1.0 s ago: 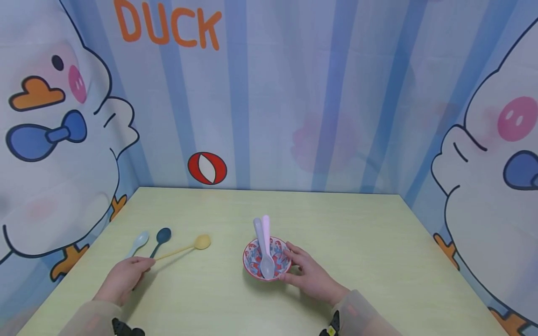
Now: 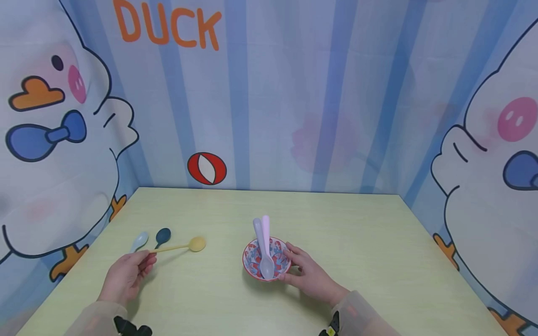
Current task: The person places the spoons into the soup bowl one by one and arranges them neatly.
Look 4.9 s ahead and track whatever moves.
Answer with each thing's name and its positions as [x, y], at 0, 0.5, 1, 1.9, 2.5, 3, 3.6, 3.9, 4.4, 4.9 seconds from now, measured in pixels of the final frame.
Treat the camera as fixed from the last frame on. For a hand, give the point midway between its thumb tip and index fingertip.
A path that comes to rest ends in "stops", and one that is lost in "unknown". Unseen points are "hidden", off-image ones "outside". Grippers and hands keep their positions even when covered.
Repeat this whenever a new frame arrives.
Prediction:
yellow long-handled spoon: [176, 247] [177, 250] [181, 256] [199, 243] [211, 234] [224, 227] [240, 230] [247, 237] [253, 245] [256, 248]
left hand: [158, 243] [157, 243] [159, 241] [177, 219] [191, 209] [205, 201] [223, 203] [231, 208] [240, 213] [245, 216]

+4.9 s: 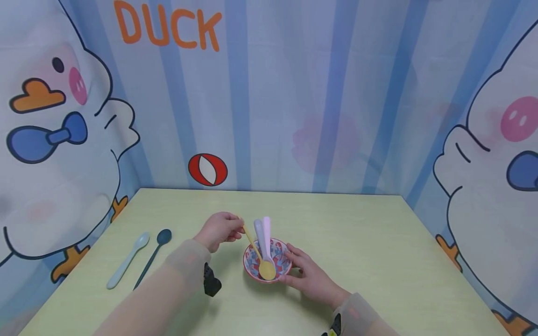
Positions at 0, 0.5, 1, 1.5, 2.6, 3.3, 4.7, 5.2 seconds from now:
left hand: [245, 217] [249, 216] [250, 218] [251, 220] [240, 222] [228, 226] [188, 235] [177, 239]

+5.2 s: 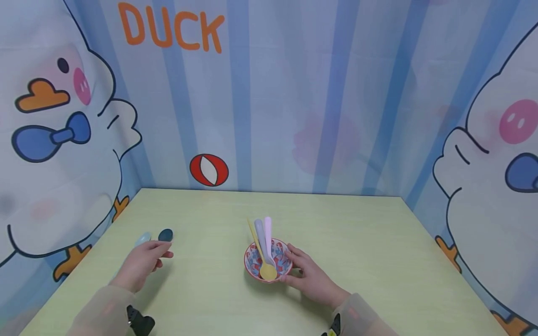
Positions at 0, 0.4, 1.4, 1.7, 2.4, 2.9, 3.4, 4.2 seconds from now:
dark teal long-handled spoon: [165, 237] [165, 237] [165, 237] [165, 237] [165, 237] [160, 255] [165, 253] hidden
left hand: [178, 238] [171, 240] [155, 251] [154, 254] [153, 262] [154, 267] [151, 271] unknown

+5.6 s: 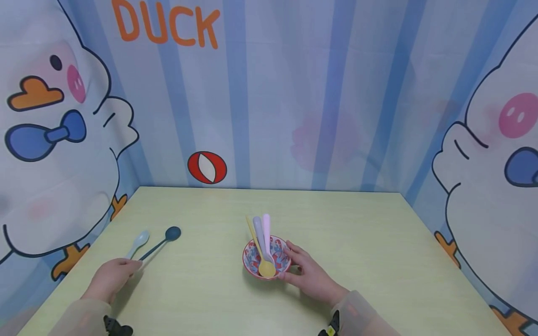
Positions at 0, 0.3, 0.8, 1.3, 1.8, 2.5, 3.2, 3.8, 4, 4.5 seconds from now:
dark teal long-handled spoon: [154, 249] [151, 247] [148, 244] [148, 245] [152, 249] [154, 250] [172, 241] [191, 234] [199, 233] [217, 231]
left hand: [149, 257] [145, 252] [140, 246] [138, 242] [140, 241] [141, 241] [159, 229] [176, 217] [184, 214] [204, 210]

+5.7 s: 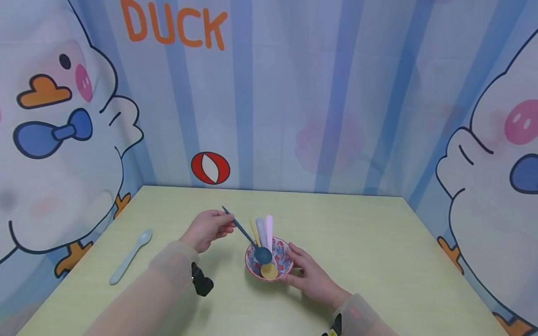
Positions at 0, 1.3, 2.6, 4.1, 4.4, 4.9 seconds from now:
dark teal long-handled spoon: [248, 236] [257, 248] stops
left hand: [236, 213] [247, 222] [246, 225] [216, 227] [208, 228] [195, 229]

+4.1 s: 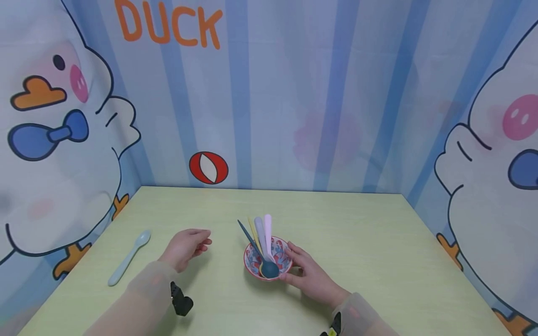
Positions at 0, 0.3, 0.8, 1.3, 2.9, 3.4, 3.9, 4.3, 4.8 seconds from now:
left hand: [214, 226] [207, 228] [194, 229] [174, 232] [135, 257] [135, 262] unknown

